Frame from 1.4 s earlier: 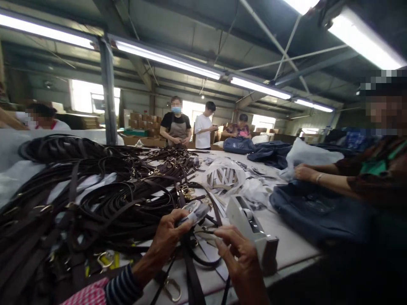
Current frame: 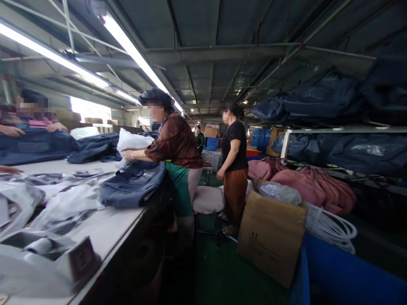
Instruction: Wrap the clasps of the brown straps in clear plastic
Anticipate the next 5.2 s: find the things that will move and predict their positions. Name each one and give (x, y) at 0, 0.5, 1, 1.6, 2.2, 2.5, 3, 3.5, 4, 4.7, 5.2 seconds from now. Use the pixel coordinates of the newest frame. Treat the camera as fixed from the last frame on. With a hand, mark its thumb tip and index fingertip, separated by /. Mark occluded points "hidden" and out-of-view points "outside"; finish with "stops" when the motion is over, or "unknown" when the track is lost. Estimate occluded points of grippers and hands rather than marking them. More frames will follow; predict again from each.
piece of clear tape: hidden hidden hidden (59, 253) (86, 252) (84, 273) (68, 273) (71, 266) (90, 272) hidden hidden

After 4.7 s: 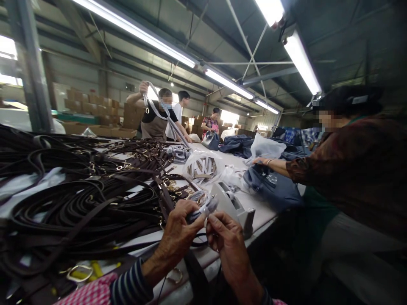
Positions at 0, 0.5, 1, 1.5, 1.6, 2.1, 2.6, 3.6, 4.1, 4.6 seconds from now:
folded grey strap with wrapped clasps: (203, 209) (202, 208) (203, 210) (194, 207) (199, 209) (195, 209) (193, 209) (194, 209) (191, 206) (184, 201)
left hand: (205, 212)/(203, 220) (205, 211)/(201, 219) (207, 211)/(201, 223) (195, 206)/(193, 213) (199, 211)/(197, 217) (198, 209)/(195, 216) (201, 206)/(195, 219) (202, 205)/(194, 217) (195, 204)/(190, 213) (193, 195)/(190, 204)
right hand: (210, 215)/(210, 225) (209, 212)/(209, 224) (212, 224)/(210, 228) (213, 222)/(211, 224) (212, 214)/(208, 219) (209, 212)/(205, 219) (207, 223)/(202, 205) (198, 237)/(203, 208) (199, 238)/(200, 209) (202, 228)/(197, 229)

